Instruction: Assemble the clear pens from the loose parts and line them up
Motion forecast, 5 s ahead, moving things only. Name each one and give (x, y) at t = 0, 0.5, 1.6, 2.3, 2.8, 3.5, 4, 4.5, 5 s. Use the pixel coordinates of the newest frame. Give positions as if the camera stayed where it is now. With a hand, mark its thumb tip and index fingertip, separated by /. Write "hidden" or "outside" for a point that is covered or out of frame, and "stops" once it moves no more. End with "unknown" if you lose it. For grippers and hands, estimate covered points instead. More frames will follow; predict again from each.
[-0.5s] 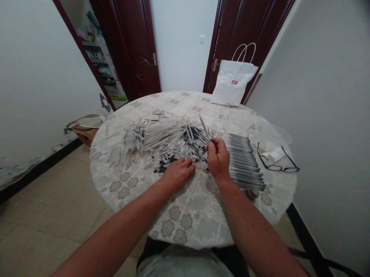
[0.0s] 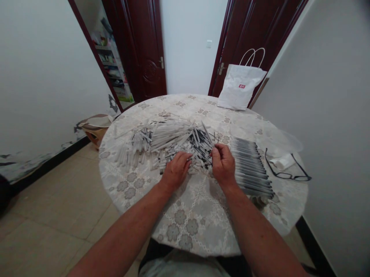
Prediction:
clear pen: (209, 136) (196, 145) (189, 152) (188, 152) (181, 153) (179, 154) (179, 153) (191, 161) (251, 169)
left hand: (190, 163)/(194, 157) (183, 153)/(180, 146) (174, 150)/(173, 144) (181, 155)/(183, 154) (168, 146)/(167, 145) (170, 147)/(168, 147) (174, 147)/(171, 147) (187, 159)/(185, 153) (176, 149)/(173, 147)
right hand: (214, 150)/(213, 147) (205, 154)/(203, 153) (200, 158)/(198, 159) (201, 158)/(199, 157) (197, 161)/(195, 160) (193, 164)/(191, 160) (192, 161)/(190, 164) (198, 168)/(198, 169) (255, 171)/(250, 171)

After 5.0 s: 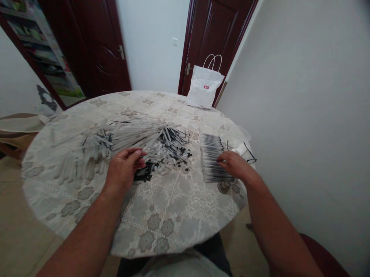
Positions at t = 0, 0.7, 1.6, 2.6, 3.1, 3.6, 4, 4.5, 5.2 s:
clear pen: hidden hidden hidden hidden (91, 193) (138, 154) (143, 157) (153, 161) (139, 156)
left hand: (144, 152)/(141, 150) (146, 156)/(147, 156) (112, 171)/(116, 169) (106, 182)/(107, 176) (107, 199)/(104, 204) (148, 154)/(145, 152) (152, 157)/(150, 155) (167, 164)/(166, 160) (142, 154)/(142, 152)
right hand: (221, 162)/(217, 163) (196, 160)/(193, 159) (190, 158)/(189, 158) (180, 161)/(178, 159) (178, 158)/(178, 157) (187, 150)/(185, 155) (185, 150)/(183, 157) (176, 159)/(171, 163) (169, 173)/(167, 173)

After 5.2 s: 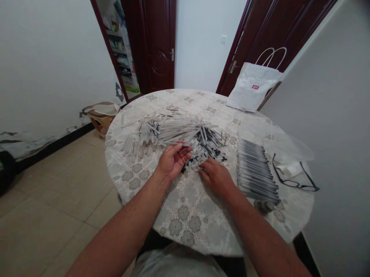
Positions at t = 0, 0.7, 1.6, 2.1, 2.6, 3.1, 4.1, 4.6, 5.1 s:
clear pen: (180, 147) (180, 147) (180, 146) (191, 152) stops
left hand: (183, 146)/(182, 144) (181, 145)/(180, 144) (182, 144)/(181, 144) (196, 154)/(195, 151) (198, 155)/(197, 152) (199, 156)/(197, 153) (201, 158)/(200, 155) stops
right hand: (201, 170)/(199, 169) (214, 162)/(212, 161) (209, 168)/(209, 169) (207, 160)/(207, 157) (206, 160)/(205, 158) (206, 160)/(206, 158) (209, 160)/(206, 169) (212, 159)/(208, 166) (210, 161)/(207, 164)

